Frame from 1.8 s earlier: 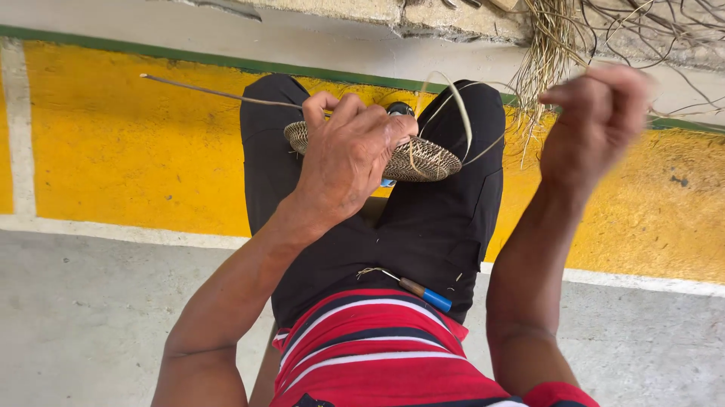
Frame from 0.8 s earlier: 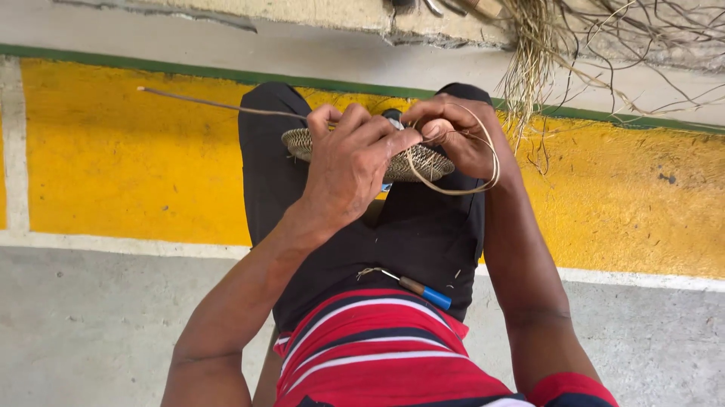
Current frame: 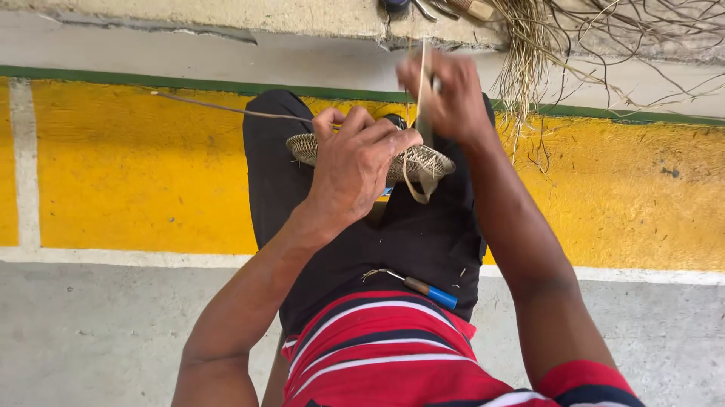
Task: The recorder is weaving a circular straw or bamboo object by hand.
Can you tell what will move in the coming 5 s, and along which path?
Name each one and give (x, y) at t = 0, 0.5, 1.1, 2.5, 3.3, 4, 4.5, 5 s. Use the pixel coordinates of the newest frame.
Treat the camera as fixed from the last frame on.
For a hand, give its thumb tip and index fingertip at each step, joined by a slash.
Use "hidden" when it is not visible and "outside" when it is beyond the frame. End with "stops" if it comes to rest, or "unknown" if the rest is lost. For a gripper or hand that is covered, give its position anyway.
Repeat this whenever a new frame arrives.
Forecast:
pale weaving strand: (424, 102) (417, 163) (408, 237) (420, 241) (437, 234) (454, 230) (457, 247) (457, 201)
left hand: (395, 146)/(417, 138) (392, 148)/(409, 133) (391, 149)/(414, 126) (389, 130)/(394, 117) (384, 123)/(389, 122) (400, 149)/(410, 132) (406, 147)/(407, 137) (395, 148)/(425, 126)

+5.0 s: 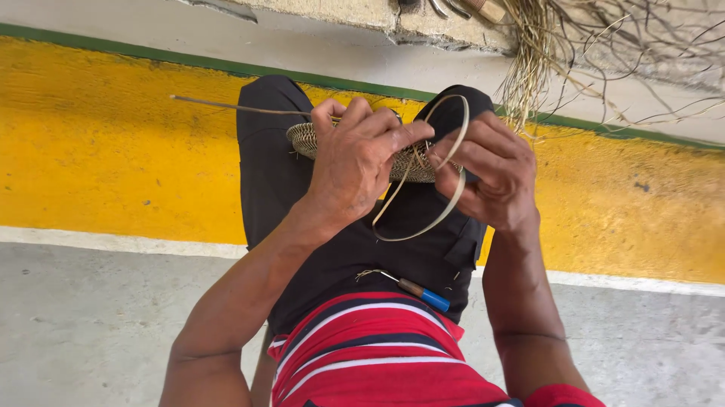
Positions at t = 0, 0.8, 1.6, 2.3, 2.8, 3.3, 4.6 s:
pale weaving strand: (453, 203) (450, 200) (443, 211) (362, 250) (373, 71) hidden (483, 51)
left hand: (395, 143)/(429, 124) (403, 144)/(424, 134) (408, 144)/(428, 135) (401, 148)/(429, 135) (397, 141)/(423, 130) (407, 141)/(430, 131) (407, 121)/(427, 108)
right hand: (436, 156)/(441, 149) (427, 109)/(424, 121) (466, 57)/(455, 71) (438, 119)/(426, 114) (444, 85)/(426, 89) unknown

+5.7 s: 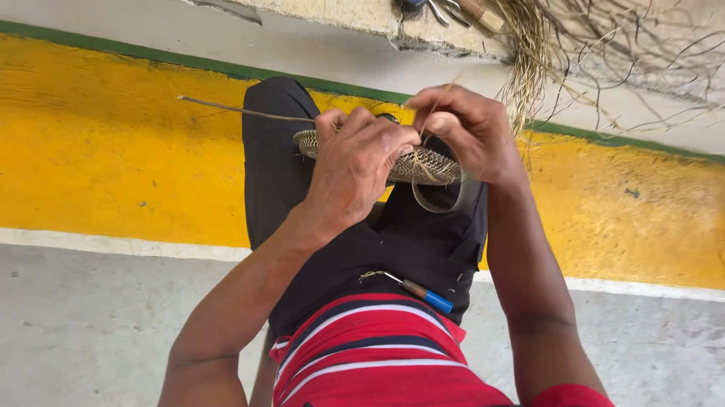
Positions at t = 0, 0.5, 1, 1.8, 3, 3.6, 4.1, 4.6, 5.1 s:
round woven straw tray: (381, 158) (384, 157) (392, 152) (389, 162) (408, 153) (408, 150) (413, 146) (412, 147) (403, 150)
pale weaving strand: (442, 209) (407, 187) (479, 222) (366, 321) hidden (369, 85) (270, 96) (331, 128) (474, 117)
left hand: (408, 148)/(416, 138) (398, 141)/(402, 133) (400, 140)/(403, 135) (392, 160)/(417, 144) (404, 145)/(429, 132) (407, 141)/(427, 130) (411, 127)/(432, 117) (402, 116)/(422, 109) (407, 107)/(412, 97)
right hand: (433, 107)/(424, 100) (419, 42)/(411, 41) outside/(414, 4) (409, 149)/(394, 139) unknown

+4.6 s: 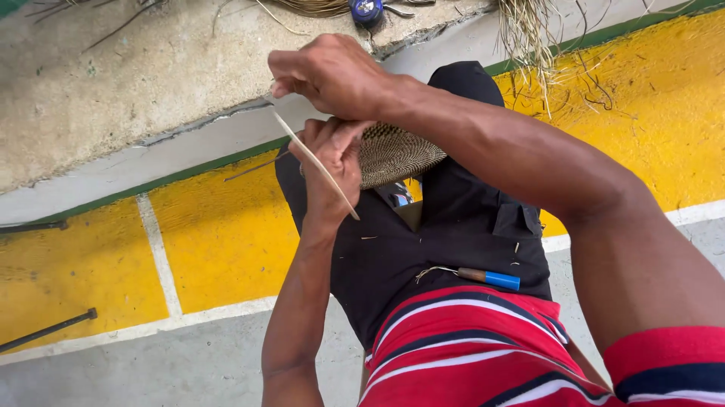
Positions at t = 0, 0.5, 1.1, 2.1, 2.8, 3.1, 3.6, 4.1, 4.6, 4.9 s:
round woven straw tray: (379, 153) (373, 157) (362, 160) (347, 164) (349, 165) (351, 167) (366, 180) (354, 181) (365, 187) (360, 194)
pale weaving strand: (317, 164) (369, 120) (372, 245) (358, 179) (403, 108) (392, 165) (450, 214) (419, 185) (388, 156) (391, 164)
left hand: (360, 131)/(371, 118) (358, 123)/(362, 111) (362, 122)/(365, 116) (324, 134)/(361, 114) (356, 135)/(359, 117) (353, 140)/(347, 105) (362, 180)/(356, 146) (360, 199)/(367, 171) (373, 204)/(370, 186) (392, 226)/(388, 202)
right hand: (278, 82)/(294, 83) (388, 113)/(357, 112) (380, 138)/(379, 138) (385, 125)/(386, 118) (380, 126)/(383, 123) (380, 125)/(376, 117) (387, 160)/(373, 157) unknown

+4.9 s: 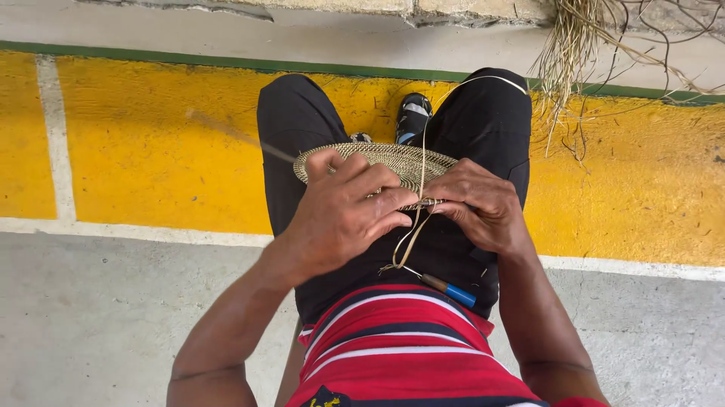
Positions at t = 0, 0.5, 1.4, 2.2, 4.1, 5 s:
round woven straw tray: (382, 175) (388, 172) (390, 150) (390, 148) (377, 149) (377, 151)
pale weaving strand: (424, 153) (422, 129) (473, 93) (477, 138) (500, 39) (477, 214)
left hand: (409, 224)/(416, 198) (383, 209)/(362, 180) (431, 119)/(426, 117) (429, 126)/(452, 117) (426, 121)/(446, 109) (439, 117)/(440, 109)
right hand: (431, 212)/(430, 197) (428, 196)/(426, 179) (467, 124)/(465, 104) (485, 128)/(470, 125) outside (450, 135)/(442, 135)

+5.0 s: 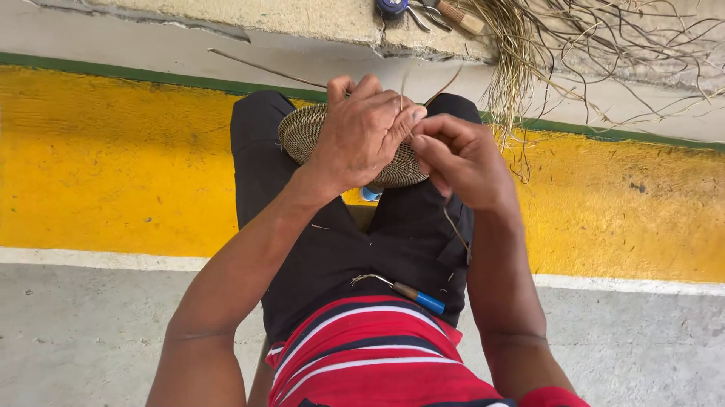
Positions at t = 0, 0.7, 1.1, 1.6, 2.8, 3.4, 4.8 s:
round woven straw tray: (362, 145) (367, 143) (366, 145) (375, 151) (374, 155) (383, 151) (390, 153)
pale weaving strand: (447, 209) (450, 140) (465, 143) (453, 178) (452, 138) hidden (442, 88)
left hand: (419, 115)/(418, 114) (397, 120)/(417, 110) (400, 119)/(418, 111) (397, 140)/(426, 123) (406, 143)/(428, 132) (407, 140)/(434, 129) (414, 130)/(424, 113)
right hand: (425, 137)/(418, 139) (425, 135)/(436, 134) (422, 136)/(435, 134) (431, 159)/(428, 144) (471, 148)/(460, 137) unknown

